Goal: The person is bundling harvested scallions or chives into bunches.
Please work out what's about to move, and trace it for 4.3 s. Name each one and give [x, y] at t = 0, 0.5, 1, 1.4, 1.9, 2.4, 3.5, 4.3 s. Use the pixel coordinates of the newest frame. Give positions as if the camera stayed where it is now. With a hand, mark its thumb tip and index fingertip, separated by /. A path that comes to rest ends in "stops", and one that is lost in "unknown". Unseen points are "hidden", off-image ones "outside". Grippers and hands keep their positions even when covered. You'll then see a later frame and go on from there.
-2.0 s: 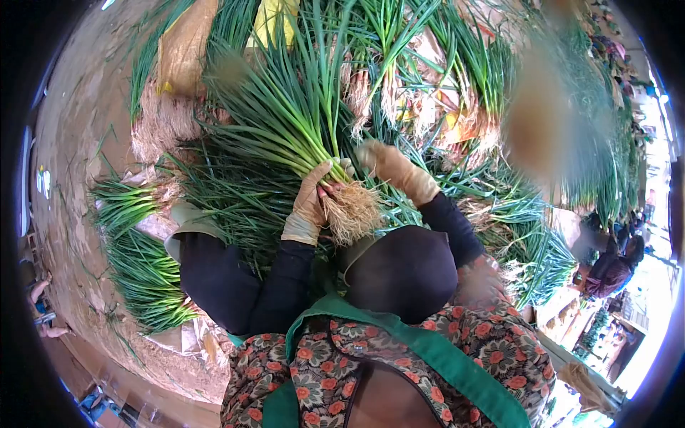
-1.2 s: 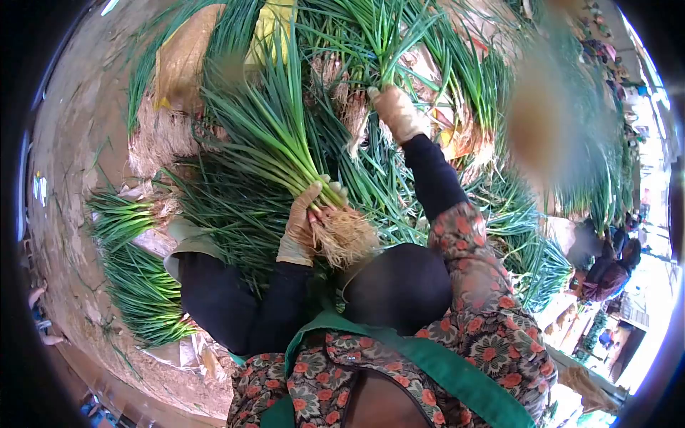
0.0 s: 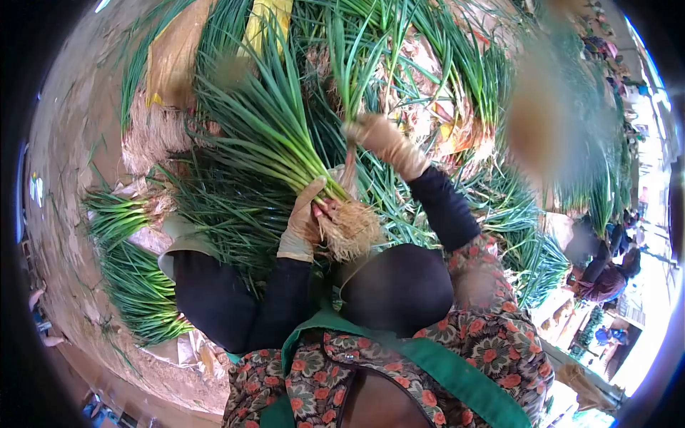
large scallion bunch: [291, 158] [294, 161] [284, 159] [287, 153] [290, 149] [300, 157] [296, 150] [301, 148]
left hand: [321, 179]/[332, 174] [314, 187]/[326, 183] [292, 182]/[320, 170] [312, 176]/[328, 169] [308, 180]/[329, 169] [317, 180]/[331, 180] [301, 181]/[328, 170] [312, 175]/[336, 171]
right hand: [345, 129]/[353, 126] [342, 142]/[340, 158] [351, 199]/[358, 199] [362, 133]/[363, 125] [423, 97]/[425, 101] [355, 161]/[348, 167] [432, 114]/[433, 105] [452, 170]/[447, 155]

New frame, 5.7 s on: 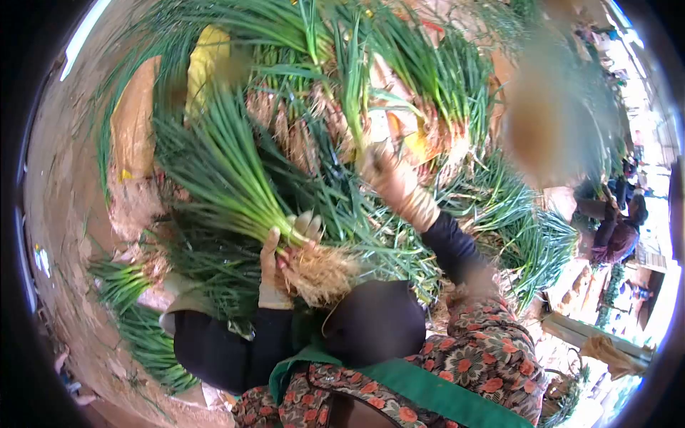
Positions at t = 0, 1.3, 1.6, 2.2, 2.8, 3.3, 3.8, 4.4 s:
large scallion bunch: [248, 201] [234, 254] [223, 260] [231, 257] [229, 256] [232, 256] [237, 259] [241, 254]
left hand: [272, 227]/[295, 216] [245, 277]/[264, 275] [229, 286]/[245, 282] [230, 288]/[248, 285] [233, 287]/[249, 283] [237, 287]/[254, 283] [237, 282]/[271, 258] [257, 272]/[275, 263]
right hand: [366, 163]/[370, 152] [262, 213]/[264, 224] [297, 220]/[295, 227] [279, 230]/[283, 228] [272, 141]/[271, 139] [275, 190]/[277, 202] [349, 211]/[349, 219] [282, 229]/[282, 232]

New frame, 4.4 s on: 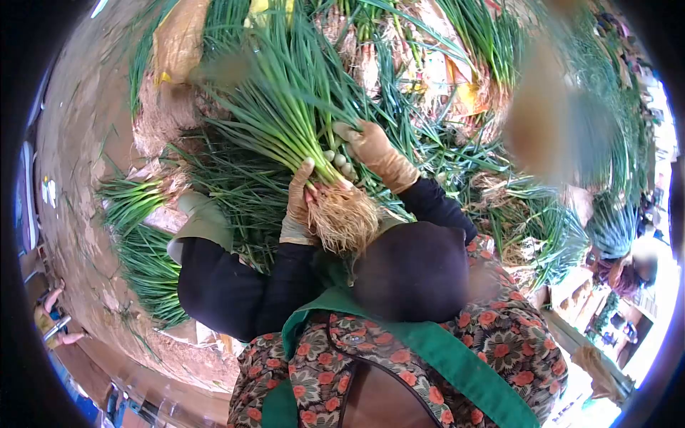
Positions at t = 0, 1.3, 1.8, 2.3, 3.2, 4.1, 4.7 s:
large scallion bunch: [298, 139] [284, 135] [285, 133] [254, 133] [138, 293] [166, 293] [166, 293]
loose clump of scallions: hidden hidden hidden hidden hidden outside [361, 29]
left hand: [312, 160]/[332, 156] [289, 162]/[317, 143] [315, 156]/[326, 156] [288, 151]/[307, 136] [153, 275]/[153, 268] [131, 240]/[128, 228] [350, 170]/[349, 157]
right hand: [340, 130]/[338, 135] [422, 180]/[426, 158] [303, 103]/[306, 101] [353, 124]/[351, 107] [404, 156]/[402, 153] [421, 14]/[417, 2] [436, 137]/[431, 126]

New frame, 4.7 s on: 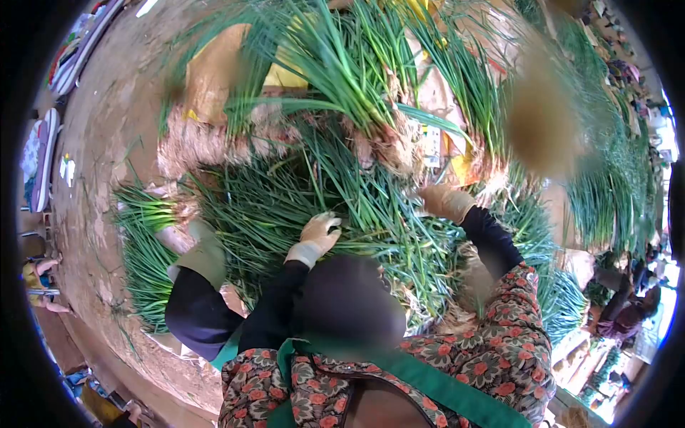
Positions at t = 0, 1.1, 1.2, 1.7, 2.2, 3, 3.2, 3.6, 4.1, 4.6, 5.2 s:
small scallion bunch: hidden [315, 185] [312, 186] [292, 202] [288, 207] [287, 208] [289, 211] [287, 216] stops
single scallion: hidden hidden hidden hidden hidden [313, 147] [307, 168] [304, 190] stops
left hand: [339, 232]/[340, 219] [327, 213]/[339, 214] [325, 218]/[335, 221] [310, 224]/[322, 227] [305, 228]/[316, 230] [307, 227]/[312, 220] [308, 226]/[313, 219] [302, 235]/[312, 232] [299, 233]/[306, 228] [295, 233]/[305, 235] [304, 231]/[312, 223]
right hand: [419, 210]/[417, 198] [335, 194]/[333, 195] [321, 208]/[327, 207] [347, 178]/[353, 167] [350, 189]/[356, 180] [350, 171]/[356, 152] [351, 181]/[354, 176] [337, 213]/[338, 212] [320, 243]/[329, 235] [310, 216]/[315, 213] [335, 214]/[339, 208]

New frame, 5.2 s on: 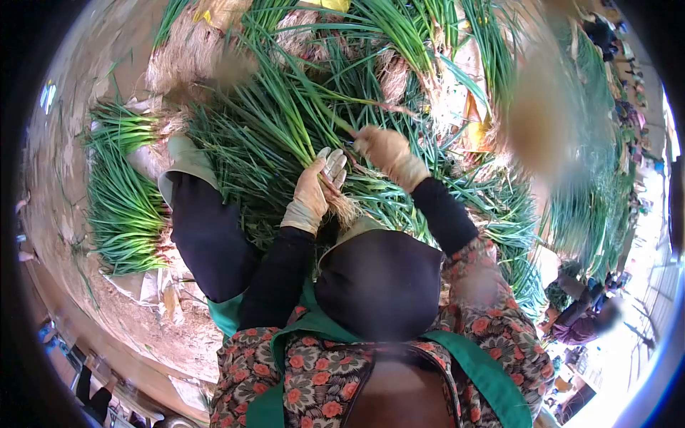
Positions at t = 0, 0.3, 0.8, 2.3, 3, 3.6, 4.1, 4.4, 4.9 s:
small scallion bunch: [296, 137] [290, 134] [300, 131] [310, 112] [326, 92] [308, 116] [295, 121] [297, 123] [290, 110]
left hand: [320, 154]/[328, 148] [305, 155]/[317, 153] [317, 152]/[328, 160] [336, 140]/[339, 130] [350, 117]/[355, 109] [329, 140]/[329, 139] [314, 137]/[322, 143] [328, 144]/[329, 142] [324, 131]/[321, 127]
right hand: [359, 142]/[362, 137] [387, 109]/[393, 105] [352, 161]/[346, 156] [517, 243]/[521, 247] [408, 104]/[415, 100] [345, 118]/[343, 125] [337, 122]/[337, 124] [371, 120]/[371, 124] [342, 145]/[344, 146]

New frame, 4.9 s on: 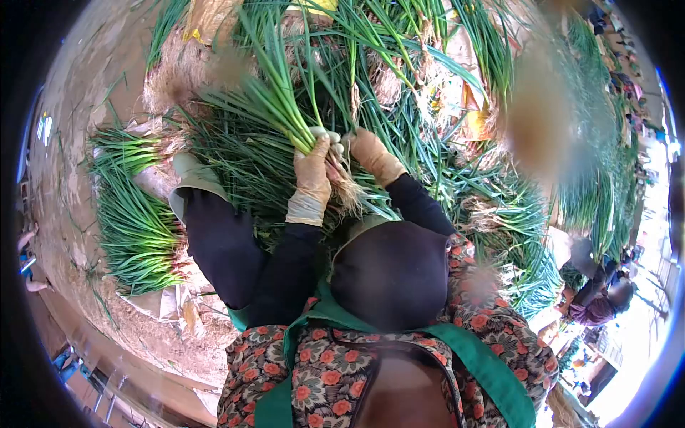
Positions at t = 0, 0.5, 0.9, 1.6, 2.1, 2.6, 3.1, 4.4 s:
small scallion bunch: [290, 120] [289, 120] [294, 126] [306, 130] [298, 125] [319, 129] [315, 128] [304, 131]
single scallion: [353, 64] [352, 56] [329, 91] hidden hidden hidden hidden hidden
left hand: [326, 137]/[322, 133] [323, 134]/[324, 129] [329, 141]/[326, 139] [324, 142]/[336, 148] [320, 136]/[336, 132] [351, 151]/[349, 147] [343, 155]/[344, 152] [326, 149]/[332, 151]
right hand: [345, 148]/[347, 148] [349, 72]/[357, 75] [342, 120]/[342, 119] [355, 118]/[350, 129] [382, 112]/[389, 103] [360, 170]/[358, 161] [348, 121]/[341, 135] [372, 137]/[364, 139]

